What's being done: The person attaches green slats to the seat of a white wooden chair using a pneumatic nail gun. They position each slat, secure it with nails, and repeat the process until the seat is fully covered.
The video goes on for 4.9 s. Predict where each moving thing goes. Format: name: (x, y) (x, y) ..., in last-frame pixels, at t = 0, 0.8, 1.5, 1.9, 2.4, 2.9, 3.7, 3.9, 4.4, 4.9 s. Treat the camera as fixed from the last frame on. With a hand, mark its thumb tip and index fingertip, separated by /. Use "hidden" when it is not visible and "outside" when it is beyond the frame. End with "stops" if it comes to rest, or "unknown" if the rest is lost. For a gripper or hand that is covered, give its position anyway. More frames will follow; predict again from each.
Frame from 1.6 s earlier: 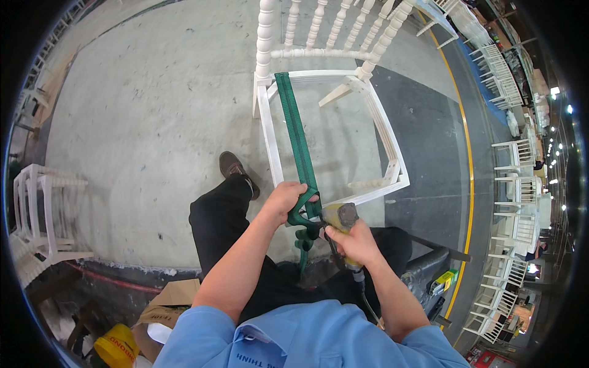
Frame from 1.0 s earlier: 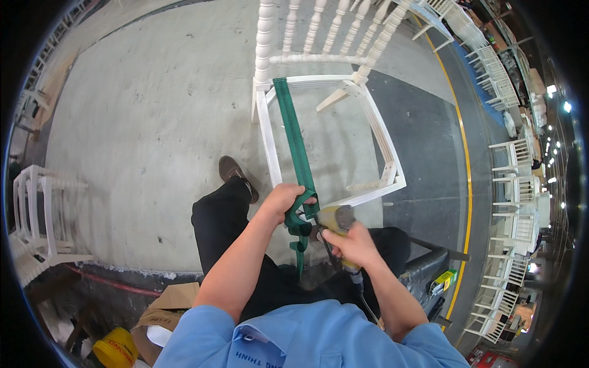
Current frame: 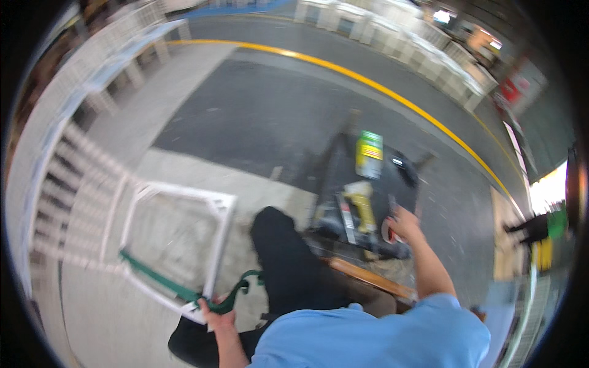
red and white handled scissors: (391, 225) (238, 272) (215, 263) (390, 229) (383, 227) stops
long green webbing strip: (221, 305) (205, 321) (191, 308) (195, 279) (160, 297) (209, 308) (205, 301) (211, 292) (187, 280) (199, 266)
left hand: (196, 300)/(209, 293) (192, 314)/(201, 310) (185, 310)/(187, 302) (190, 280)/(191, 271) (145, 300)/(141, 281) (233, 351)/(223, 327) (176, 309)/(180, 295) (193, 297)/(199, 283) (169, 277)/(174, 264) (188, 263)/(194, 256)
right hand: (389, 220)/(395, 213) (252, 275)/(238, 258) (223, 267)/(214, 251) (388, 226)/(396, 214) (261, 300)/(229, 284) (235, 303)/(229, 306) (232, 287)/(223, 286) (231, 298)/(222, 300) (220, 277)/(218, 286) (200, 256)/(197, 252)

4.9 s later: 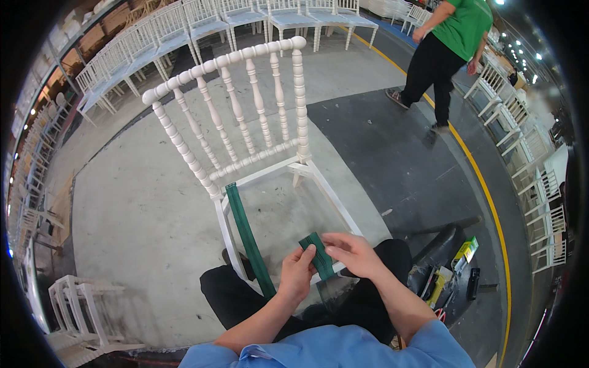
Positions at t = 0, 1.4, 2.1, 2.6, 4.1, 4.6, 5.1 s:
yellow pneumatic nail gun: (439, 284) (439, 284) (439, 284) (439, 284) (325, 174) (309, 173) (305, 172)
long green webbing strip: (318, 256) (309, 207) (307, 212) (308, 213) (315, 216) stops
left hand: (311, 246)/(318, 245) (285, 166)/(283, 170) (283, 166)/(280, 166) (289, 181)/(283, 166) (298, 187)/(289, 170) (300, 188)/(291, 172) (299, 191)/(292, 189)
right hand: (329, 250)/(326, 244) (325, 237)/(328, 219) (294, 178)/(292, 167) (300, 178)/(298, 164) (311, 168)/(314, 170) (294, 168)/(300, 170) (292, 168)/(296, 173)

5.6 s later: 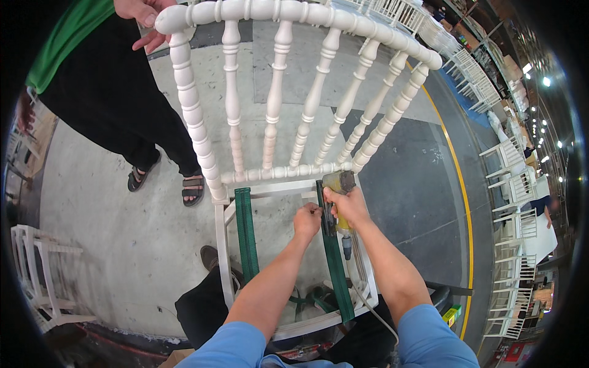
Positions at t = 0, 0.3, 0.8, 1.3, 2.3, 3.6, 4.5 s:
yellow pneumatic nail gun: (341, 199) (340, 201) (347, 199) (454, 308) (413, 352) stops
long green webbing strip: (331, 247) (333, 249) (330, 247) (340, 295) (324, 300) (322, 291) (312, 294)
left hand: (320, 209)/(319, 209) (321, 209)/(319, 210) (327, 212)/(324, 212) (344, 297)/(350, 300) (327, 300)/(332, 301) (345, 308)/(320, 304) (334, 312)/(311, 305)
right hand: (324, 188)/(328, 196) (324, 190)/(328, 196) (329, 188)/(334, 192) (450, 296)/(448, 289) (419, 320)/(417, 317) (319, 302)/(318, 292) (323, 284)/(315, 278)

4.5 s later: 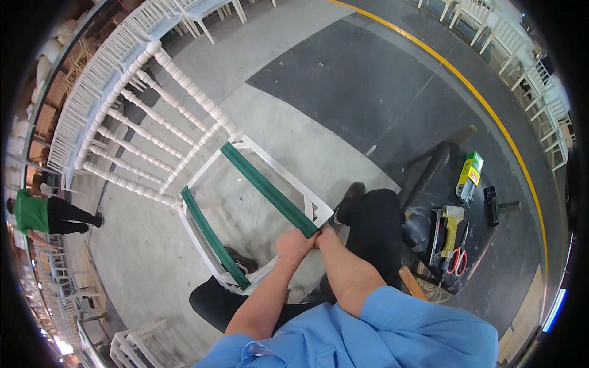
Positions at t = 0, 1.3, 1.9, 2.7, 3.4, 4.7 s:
yellow pneumatic nail gun: (448, 231) (448, 231) (448, 231) (401, 189) (307, 203) (329, 205)
long green webbing strip: (306, 227) (308, 241) (282, 207) (298, 205) (301, 202) (297, 212)
left hand: (320, 233)/(301, 237) (301, 216)/(303, 214) (281, 180)/(289, 183) (292, 179)/(300, 180) (300, 177)/(307, 180) (304, 215)/(296, 208)
right hand: (322, 213)/(311, 213) (324, 211)/(311, 213) (368, 216)/(365, 213) (390, 195)/(394, 183) (298, 209)/(304, 202) (315, 195)/(321, 195)

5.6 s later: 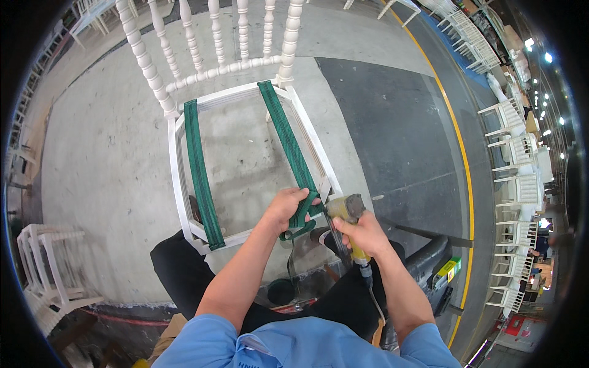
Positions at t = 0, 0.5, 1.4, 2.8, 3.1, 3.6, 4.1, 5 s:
yellow pneumatic nail gun: (351, 226) (343, 228) (433, 296) (420, 292) stops
red and white handled scissors: (407, 326) (407, 326) (407, 326) (410, 277) (366, 253) (435, 295) (444, 336) outside
long green webbing strip: (304, 208) (301, 212) (298, 218) (301, 242) (302, 246) (269, 237) (295, 237) (248, 244)
left hand: (307, 189)/(314, 194) (308, 189)/(315, 194) (300, 208)/(300, 211) (311, 220)/(315, 222) (313, 229)/(315, 230) (269, 229)/(262, 223) (295, 240)/(288, 234) outside
right hand: (332, 219)/(336, 221) (326, 224)/(330, 225) (438, 281)/(430, 280) (376, 275)/(389, 252) (346, 243)/(343, 229) (398, 246)/(413, 233) unknown

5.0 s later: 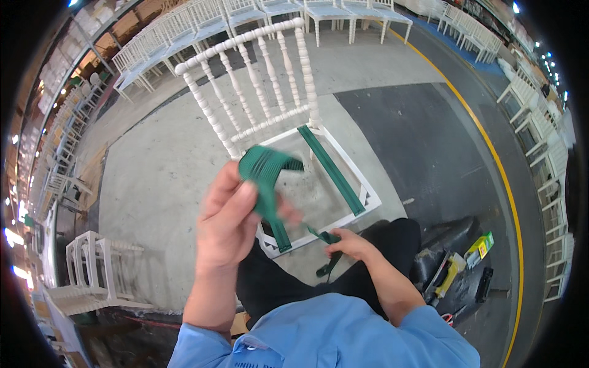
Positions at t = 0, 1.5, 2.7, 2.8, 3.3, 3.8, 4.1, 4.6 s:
long green webbing strip: (269, 184) (275, 187) (310, 214) (313, 213) (305, 215) (306, 209) (302, 199) (301, 186)
left hand: (244, 194)/(262, 180) (260, 166)/(269, 165) (303, 203)/(301, 198) (309, 212)/(306, 207) (295, 198)/(298, 203) (298, 199)/(293, 192) (293, 179)/(289, 176) (283, 162)/(279, 150)
right hand: (328, 248)/(325, 240) (324, 256)/(328, 239) (326, 231)/(321, 224) (322, 203)/(317, 199) (309, 200)/(307, 192) (307, 191)/(305, 186) (300, 173)/(298, 170) (286, 145)/(287, 145)

